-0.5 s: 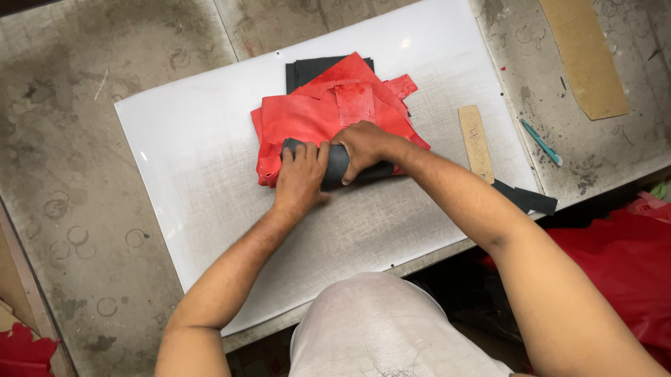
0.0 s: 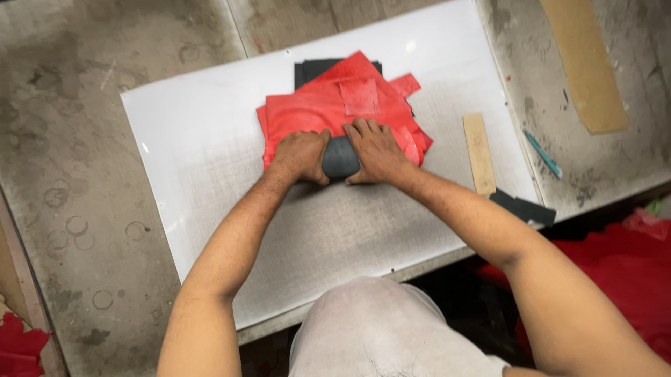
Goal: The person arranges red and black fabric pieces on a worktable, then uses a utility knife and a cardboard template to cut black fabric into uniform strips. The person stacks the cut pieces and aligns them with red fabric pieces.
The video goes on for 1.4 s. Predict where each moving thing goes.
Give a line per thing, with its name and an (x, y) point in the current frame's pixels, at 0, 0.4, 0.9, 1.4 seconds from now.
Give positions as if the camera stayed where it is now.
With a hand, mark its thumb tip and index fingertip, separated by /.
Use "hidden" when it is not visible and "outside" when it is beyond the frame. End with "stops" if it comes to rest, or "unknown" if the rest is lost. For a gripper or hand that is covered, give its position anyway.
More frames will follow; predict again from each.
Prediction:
stack of red and black fabric pieces: (340, 121) (335, 126) (341, 147) (344, 150)
left hand: (322, 182)/(319, 145) (324, 190)/(326, 149) (354, 195)/(354, 174) (380, 210)/(373, 200)
right hand: (352, 182)/(348, 122) (359, 183)/(353, 149) (387, 196)/(387, 186) (422, 182)/(421, 178)

